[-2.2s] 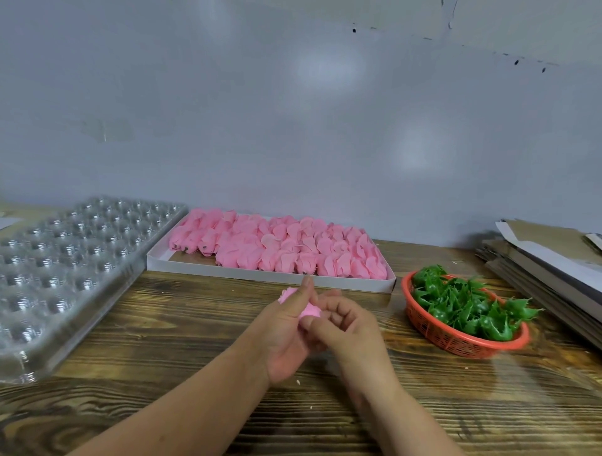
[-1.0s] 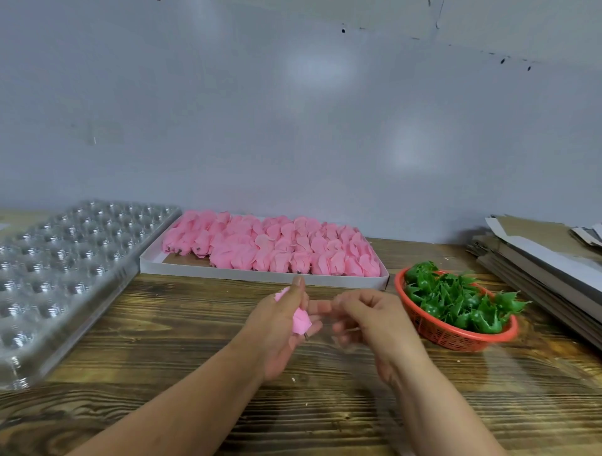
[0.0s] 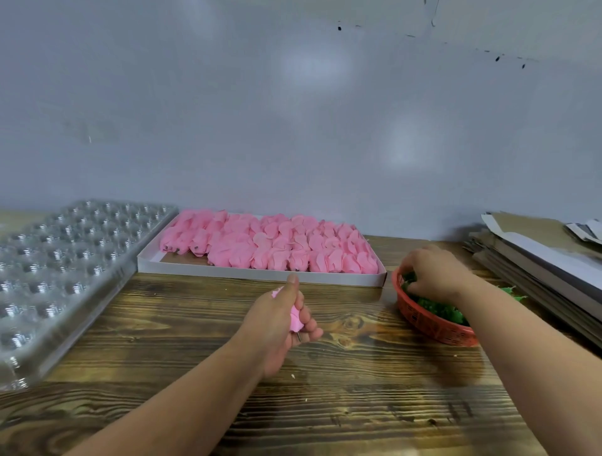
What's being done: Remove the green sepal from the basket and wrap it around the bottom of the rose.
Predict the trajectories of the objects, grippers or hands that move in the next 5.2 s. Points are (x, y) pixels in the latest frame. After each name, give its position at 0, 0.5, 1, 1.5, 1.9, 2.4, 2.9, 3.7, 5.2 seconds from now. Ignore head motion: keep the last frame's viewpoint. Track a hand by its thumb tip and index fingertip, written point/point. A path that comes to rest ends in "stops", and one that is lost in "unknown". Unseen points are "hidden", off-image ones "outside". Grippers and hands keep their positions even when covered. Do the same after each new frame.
pink fabric rose: (293, 314) (293, 316) (292, 315) (289, 312) (283, 318) (279, 318) (279, 318) (285, 309) (296, 312)
green plastic sepal: hidden hidden (408, 275) (376, 252) (286, 263) (286, 263) (291, 261) (301, 335) (302, 329)
left hand: (297, 275)/(302, 307) (298, 277)/(303, 308) (295, 277)/(300, 306) (286, 274)/(297, 299) (277, 282)/(289, 306) (272, 280)/(284, 299) (273, 281)/(284, 301) (276, 271)/(288, 295) (293, 274)/(304, 308)
right hand: (409, 281)/(396, 272) (398, 284)/(401, 280) (402, 275)/(410, 271) (380, 258)/(394, 260) (325, 313)/(328, 313) (303, 265)/(298, 252) (295, 265)/(296, 253) (291, 346)/(287, 319) (299, 336)/(291, 326)

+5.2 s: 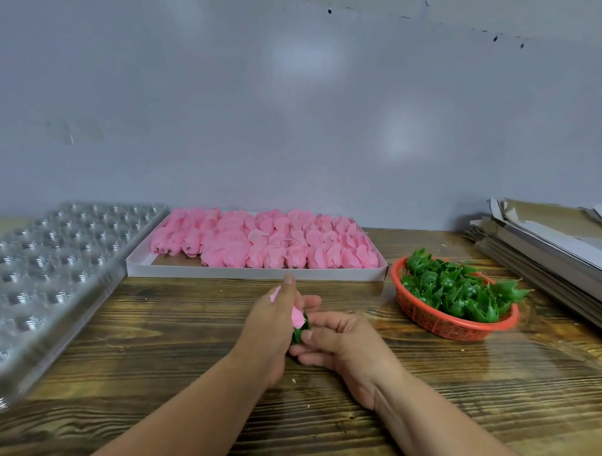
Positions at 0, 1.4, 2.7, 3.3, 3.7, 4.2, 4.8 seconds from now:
pink fabric rose: (294, 313) (304, 310) (291, 307) (299, 309) (296, 301) (297, 303) (311, 305)
green plastic sepal: (301, 331) (308, 332) (299, 324) (307, 317) (315, 320) (314, 318) (330, 310)
left hand: (290, 272)/(302, 308) (303, 270)/(312, 305) (279, 262)/(296, 299) (295, 267)/(317, 299) (315, 272)/(335, 300) (310, 272)/(334, 301) (317, 290)/(322, 286)
right hand: (298, 338)/(289, 327) (307, 331)/(290, 320) (302, 330)/(295, 322) (297, 327)/(291, 317) (300, 329)/(291, 320) (297, 331)/(288, 313) (313, 322)/(310, 302)

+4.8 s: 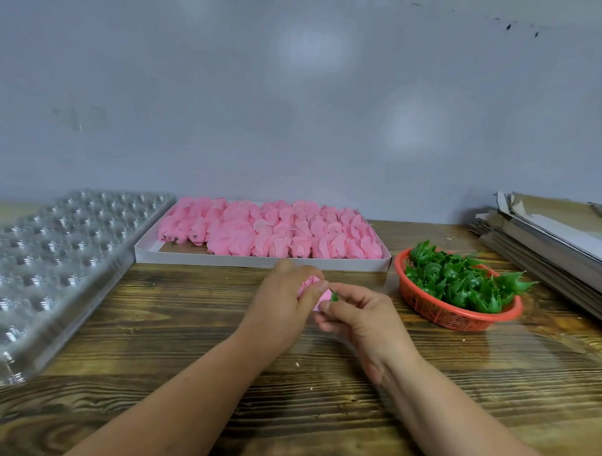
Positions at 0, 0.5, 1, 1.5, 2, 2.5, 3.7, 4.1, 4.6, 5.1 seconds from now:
left hand: (321, 278)/(325, 274) (313, 277)/(322, 273) (312, 274)/(320, 272) (312, 274)/(320, 274) (311, 273)/(323, 274) (318, 275)/(320, 270) (317, 275)/(318, 266) (318, 273)/(321, 264) (322, 278)/(325, 268) (319, 272)/(320, 261)
right hand: (317, 309)/(314, 290) (327, 300)/(320, 287) (334, 300)/(326, 291) (328, 300)/(322, 278) (328, 296)/(317, 292) (326, 297)/(319, 295) (331, 296)/(317, 298) (327, 293)/(313, 292) (329, 297)/(315, 300) (336, 301)/(323, 292)

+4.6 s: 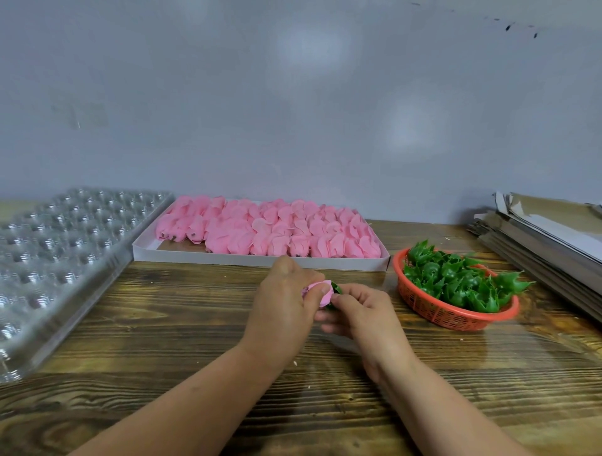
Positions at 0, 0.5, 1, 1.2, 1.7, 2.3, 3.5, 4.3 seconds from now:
pink fabric rose: (321, 293) (318, 286) (316, 285) (317, 286) (323, 291) (321, 286) (309, 282) (318, 280)
left hand: (321, 277)/(324, 267) (318, 270)/(319, 260) (314, 270)/(321, 265) (314, 270)/(323, 266) (323, 275)/(326, 265) (318, 272)/(321, 263) (317, 271)/(320, 265) (345, 278)/(311, 247)
right hand: (328, 296)/(314, 298) (334, 300)/(322, 291) (336, 298)/(328, 297) (337, 295)/(339, 297) (327, 295)/(310, 290) (326, 290)/(306, 282) (331, 286)/(321, 286) (334, 292)/(330, 283)

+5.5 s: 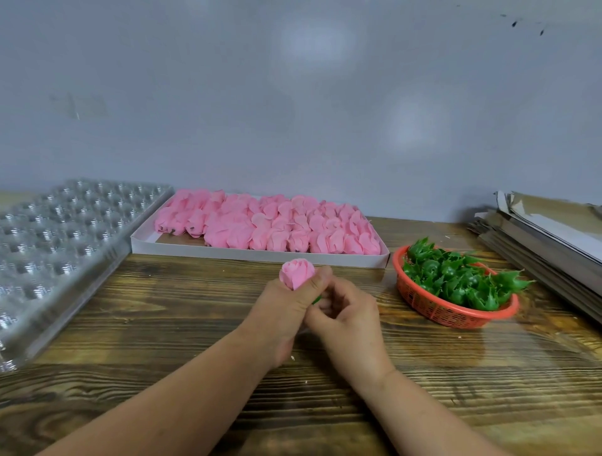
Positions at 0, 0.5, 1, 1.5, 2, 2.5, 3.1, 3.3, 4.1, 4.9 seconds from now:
pink fabric rose: (297, 275) (295, 273) (311, 269) (306, 281) (312, 286) (319, 292) (318, 292) (320, 293) (318, 291) (316, 296)
left hand: (334, 275)/(338, 280) (330, 273)/(340, 280) (340, 268)/(352, 281) (353, 299)/(354, 295) (335, 302)/(320, 297) (333, 309)/(327, 295) (333, 309)/(331, 293) (334, 308)/(328, 292) (332, 301)/(334, 289) (339, 312)/(347, 294)
right hand: (302, 304)/(301, 297) (296, 308)/(292, 297) (304, 300)/(306, 310) (308, 311)/(295, 304) (336, 283)/(338, 288) (331, 283)/(326, 295) (332, 272)/(332, 296) (332, 284)/(330, 297) (301, 304)/(315, 281) (313, 293)/(299, 278)

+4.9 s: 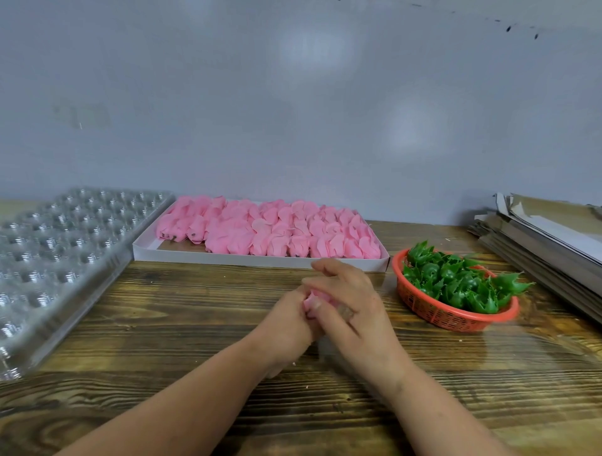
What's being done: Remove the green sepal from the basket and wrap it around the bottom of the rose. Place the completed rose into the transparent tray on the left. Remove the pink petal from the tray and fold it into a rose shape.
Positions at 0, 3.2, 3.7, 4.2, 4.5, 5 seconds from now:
pink fabric rose: (316, 301) hidden hidden hidden outside outside
right hand: (313, 298)/(299, 283) (328, 294)/(331, 309) (326, 295)/(329, 309) (324, 297)/(327, 312) stops

